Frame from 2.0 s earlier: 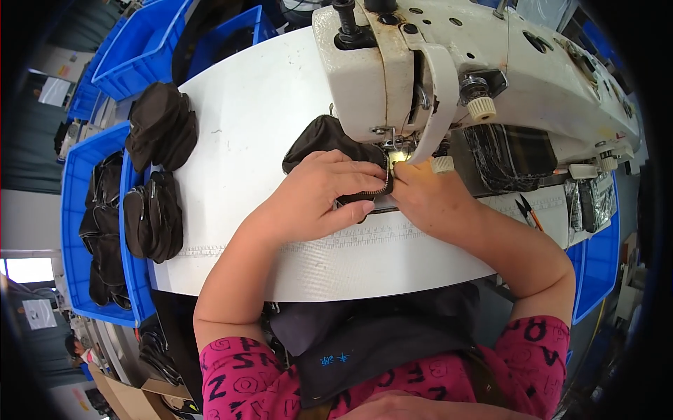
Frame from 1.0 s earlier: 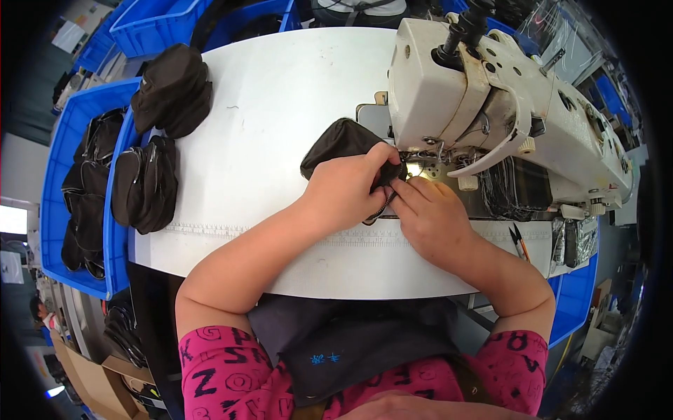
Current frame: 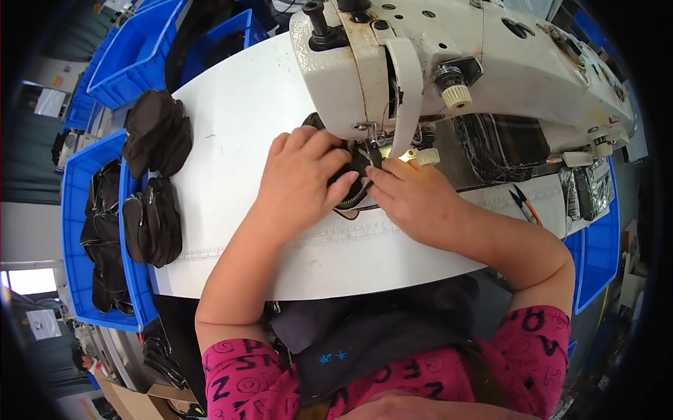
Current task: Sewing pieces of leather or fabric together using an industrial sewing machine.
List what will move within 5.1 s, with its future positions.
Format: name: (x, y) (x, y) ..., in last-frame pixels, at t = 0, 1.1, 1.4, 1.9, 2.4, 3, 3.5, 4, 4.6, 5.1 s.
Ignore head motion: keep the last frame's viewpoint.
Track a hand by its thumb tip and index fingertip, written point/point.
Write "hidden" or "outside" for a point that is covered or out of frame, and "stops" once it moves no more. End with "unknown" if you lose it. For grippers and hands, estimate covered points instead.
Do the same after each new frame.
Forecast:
black zippered fabric pouch: (339, 160) (338, 166) (322, 157) (321, 153) (321, 158) (321, 160) (319, 158) (317, 153) (319, 140) (322, 153)
left hand: (342, 179)/(346, 159) (318, 162)/(330, 135) (360, 181)/(370, 173) (351, 185)/(373, 153) (358, 171)/(364, 156) (356, 177)/(367, 164) (351, 182)/(369, 165) (356, 169)/(368, 155) (360, 155)/(368, 149) (352, 169)/(369, 160)
right hand: (391, 205)/(378, 189) (363, 205)/(341, 174) (362, 211)/(352, 186) (385, 197)/(372, 181) (384, 212)/(364, 189) (382, 218)/(360, 196) (382, 218)/(358, 195) (380, 210)/(360, 184) (355, 201)/(353, 188) (365, 211)/(364, 198)

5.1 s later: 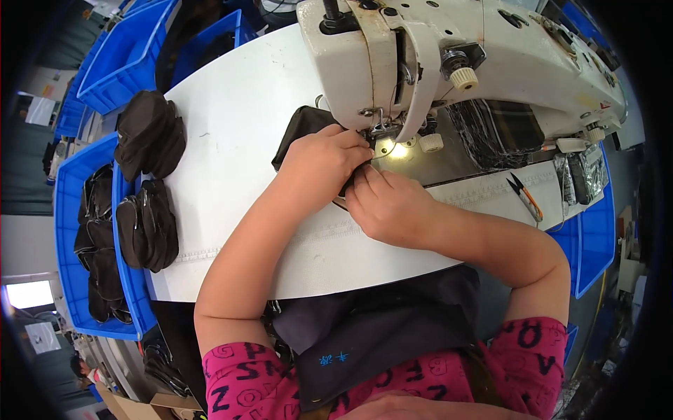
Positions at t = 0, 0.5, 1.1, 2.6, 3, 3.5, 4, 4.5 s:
black zippered fabric pouch: (320, 147) (320, 157) (322, 157) (327, 167) (329, 165) stops
left hand: (350, 162)/(367, 153) (353, 171)/(367, 156) (352, 172)/(363, 158) (356, 179)/(368, 162) (358, 177)/(370, 158) (363, 177)/(370, 158) (363, 172)/(371, 157) (358, 172)/(371, 155)
right hand: (365, 203)/(363, 190) (370, 208)/(365, 190) (375, 206)/(373, 191) (395, 215)/(382, 184) (395, 216)/(381, 184) (392, 218)/(378, 186) (396, 208)/(381, 176) (390, 203)/(388, 193)

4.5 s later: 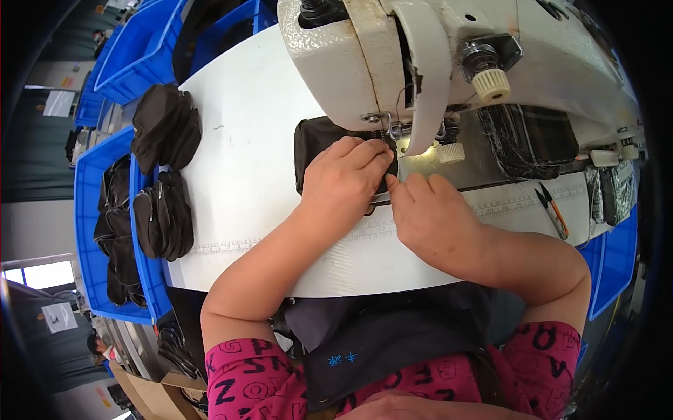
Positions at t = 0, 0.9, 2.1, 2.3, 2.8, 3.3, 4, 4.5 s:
left hand: (376, 170)/(390, 153) (367, 173)/(379, 149) (374, 176)/(384, 161) (371, 181)/(384, 165) (371, 185)/(387, 170) (373, 182)/(385, 165) (377, 166)/(381, 155) (383, 168)/(385, 153)
right hand: (408, 205)/(407, 193) (410, 197)/(401, 174) (410, 208)/(405, 192) (413, 208)/(404, 190) (412, 209)/(395, 186) (412, 204)/(407, 190) (415, 189)/(398, 164) (413, 187)/(411, 180)

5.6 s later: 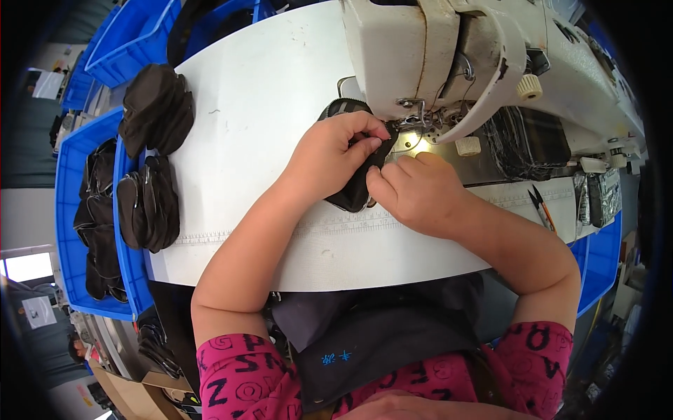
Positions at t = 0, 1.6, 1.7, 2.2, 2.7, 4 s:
black zippered fabric pouch: (354, 154) (355, 160) (354, 158) (358, 155) (358, 143) (232, 296)
left hand: (376, 144)/(378, 136) (380, 168)/(389, 143) (384, 163)/(393, 140) (390, 165)/(393, 138) (387, 152)/(385, 127) (242, 299)/(246, 286)
right hand: (389, 188)/(386, 183) (402, 199)/(404, 195) (406, 193)/(407, 188) (417, 187)/(415, 180) (419, 173)/(407, 151) (537, 125)/(538, 108)

